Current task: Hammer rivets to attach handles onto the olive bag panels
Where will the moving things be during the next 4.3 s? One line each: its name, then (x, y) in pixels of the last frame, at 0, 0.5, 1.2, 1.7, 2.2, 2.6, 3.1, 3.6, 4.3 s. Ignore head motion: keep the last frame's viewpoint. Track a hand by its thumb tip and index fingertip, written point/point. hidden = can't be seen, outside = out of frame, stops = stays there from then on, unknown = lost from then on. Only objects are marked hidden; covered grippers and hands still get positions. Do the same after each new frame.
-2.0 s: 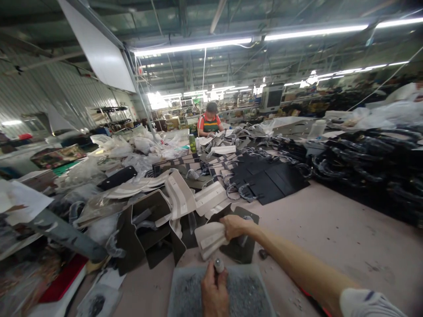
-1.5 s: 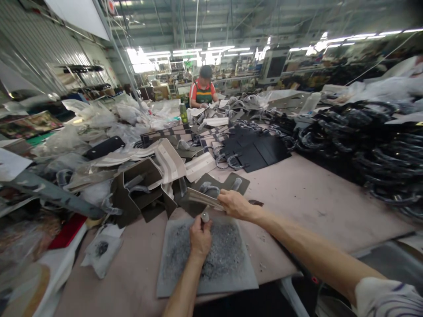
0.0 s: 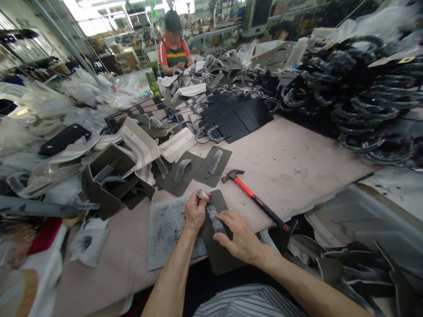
red-handled claw hammer: (252, 195) (253, 196) (253, 182) (276, 167) (248, 197) (255, 200) (255, 200) (255, 200) (251, 200)
metal rivet punch: (202, 195) (205, 195) (208, 198) (208, 199) (208, 199) (192, 188) (189, 190) (205, 195) (208, 195)
left hand: (207, 196)/(207, 194) (209, 198)/(210, 195) (210, 202)/(214, 199) (210, 201)/(214, 200) (211, 202)/(213, 199) (200, 191)/(200, 191) (196, 192)/(194, 190) (211, 196)/(210, 193) (213, 198)/(214, 196)
right hand: (218, 234)/(215, 217) (246, 205)/(247, 197) (250, 196)/(254, 204) (258, 192)/(259, 197) (247, 202)/(249, 201) (217, 235)/(214, 233) (215, 218)/(214, 205) (222, 217)/(223, 202) (249, 203)/(251, 203)

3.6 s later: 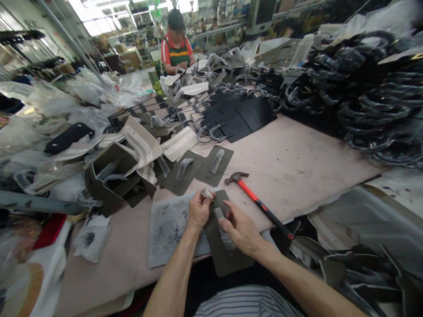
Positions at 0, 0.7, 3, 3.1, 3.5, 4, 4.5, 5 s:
metal rivet punch: (206, 194) (209, 194) (195, 193) (196, 194) (197, 193) (196, 193) (191, 193) (208, 194)
olive bag panel with handle: (226, 232) (227, 232) (199, 36) outside hidden hidden hidden hidden
olive bag panel with handle: (215, 166) (215, 166) (215, 166) (215, 166) (213, 167) (215, 162) (226, 231) (226, 232)
left hand: (212, 195)/(211, 193) (214, 197)/(215, 195) (199, 196)/(199, 193) (199, 196)/(199, 193) (200, 195)/(200, 193) (201, 194)/(200, 192) (196, 193)/(193, 189) (213, 197)/(213, 194)
right hand: (222, 216)/(224, 201) (251, 203)/(252, 203) (249, 35)/(248, 41) (230, 74)/(233, 71) (216, 159)/(218, 153) (216, 147)/(220, 143) (219, 213)/(216, 200) (220, 219)/(216, 216)

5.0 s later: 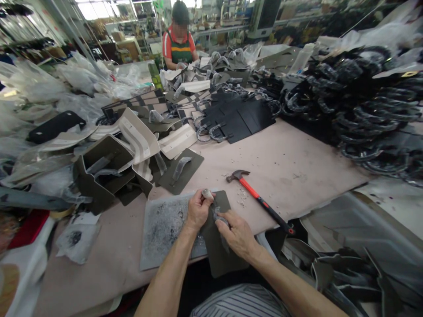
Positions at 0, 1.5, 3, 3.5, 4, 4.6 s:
red-handled claw hammer: (256, 195) (255, 181) (252, 205) (252, 205) (250, 200) (250, 196)
metal rivet punch: (207, 195) (213, 197) (190, 186) (200, 189) (206, 190) (212, 193)
left hand: (212, 197)/(212, 194) (215, 201)/(218, 201) (196, 185)/(194, 186) (208, 192)/(205, 187) (212, 191)/(210, 189) (214, 195)/(217, 194)
right hand: (218, 221)/(215, 217) (258, 199)/(263, 205) (227, 222)/(226, 220) (219, 225)/(216, 215) (249, 203)/(252, 197) (247, 199)/(249, 207)

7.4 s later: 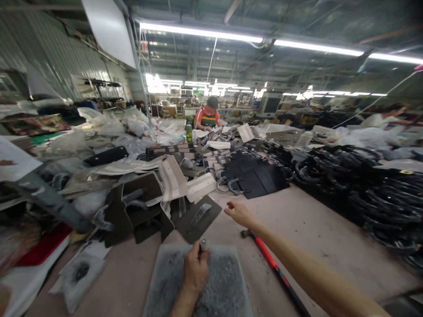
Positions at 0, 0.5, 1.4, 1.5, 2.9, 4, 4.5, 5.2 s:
red-handled claw hammer: (270, 260) (270, 260) (270, 260) (270, 260) hidden (270, 264) (275, 271) (275, 271)
metal rivet punch: (204, 246) (202, 246) (217, 241) (218, 243) (226, 252) (226, 252) (224, 248) (213, 242)
olive bag panel with handle: (199, 218) (203, 216) (237, 308) (238, 310) (240, 310) stops
left hand: (208, 250)/(208, 249) (207, 251)/(207, 251) (225, 244)/(220, 240) (226, 246)/(223, 243) (228, 257)/(231, 255) (229, 257)/(232, 253) (226, 246)/(225, 244) (221, 245)/(218, 240)
right hand: (226, 210)/(226, 205) (210, 212)/(209, 210) (232, 280)/(231, 277) (235, 280)/(233, 277) unknown

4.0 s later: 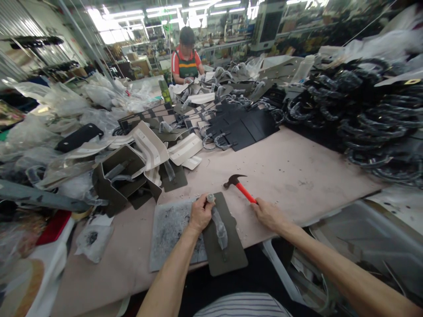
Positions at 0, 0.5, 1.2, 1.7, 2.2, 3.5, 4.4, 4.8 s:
red-handled claw hammer: (251, 199) (255, 203) (255, 203) (255, 203) (255, 203) (257, 180) (249, 202) (251, 204)
metal rivet punch: (210, 199) (208, 197) (195, 194) (206, 195) (207, 197) (214, 202) stops
left hand: (213, 202)/(216, 198) (209, 194)/(209, 193) (202, 195)/(200, 192) (212, 197)/(211, 194) (213, 199)/(211, 196) (215, 206)/(218, 203) (215, 206)/(218, 203) (214, 203)/(214, 202)
right hand: (253, 204)/(254, 206) (217, 233)/(214, 228) (213, 218)/(216, 204) (213, 225)/(215, 208) (214, 227)/(218, 225) (254, 198)/(259, 206) (253, 209)/(257, 214) (214, 234)/(214, 225)

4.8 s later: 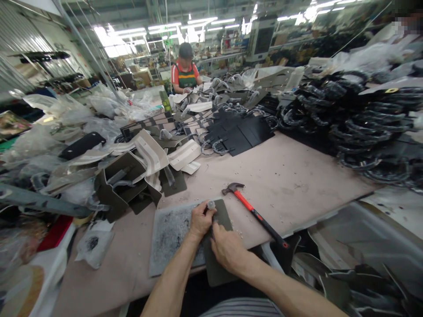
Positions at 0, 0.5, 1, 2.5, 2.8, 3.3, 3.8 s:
metal rivet punch: (211, 206) (184, 209) (186, 207) (182, 207) (203, 200) (206, 202) (208, 202)
olive bag panel with handle: (221, 244) (231, 240) (192, 96) hidden hidden hidden hidden
left hand: (213, 206)/(213, 205) (190, 207)/(190, 208) (190, 208)/(192, 208) (190, 208)/(187, 205) (209, 201)/(208, 199) (212, 203)/(211, 201) (213, 205)/(213, 202)
right hand: (213, 236)/(213, 228) (226, 216)/(219, 214) (190, 151)/(193, 148) (234, 242)/(237, 245) (238, 248)/(241, 248) (216, 243)/(212, 224) (227, 231)/(223, 215)

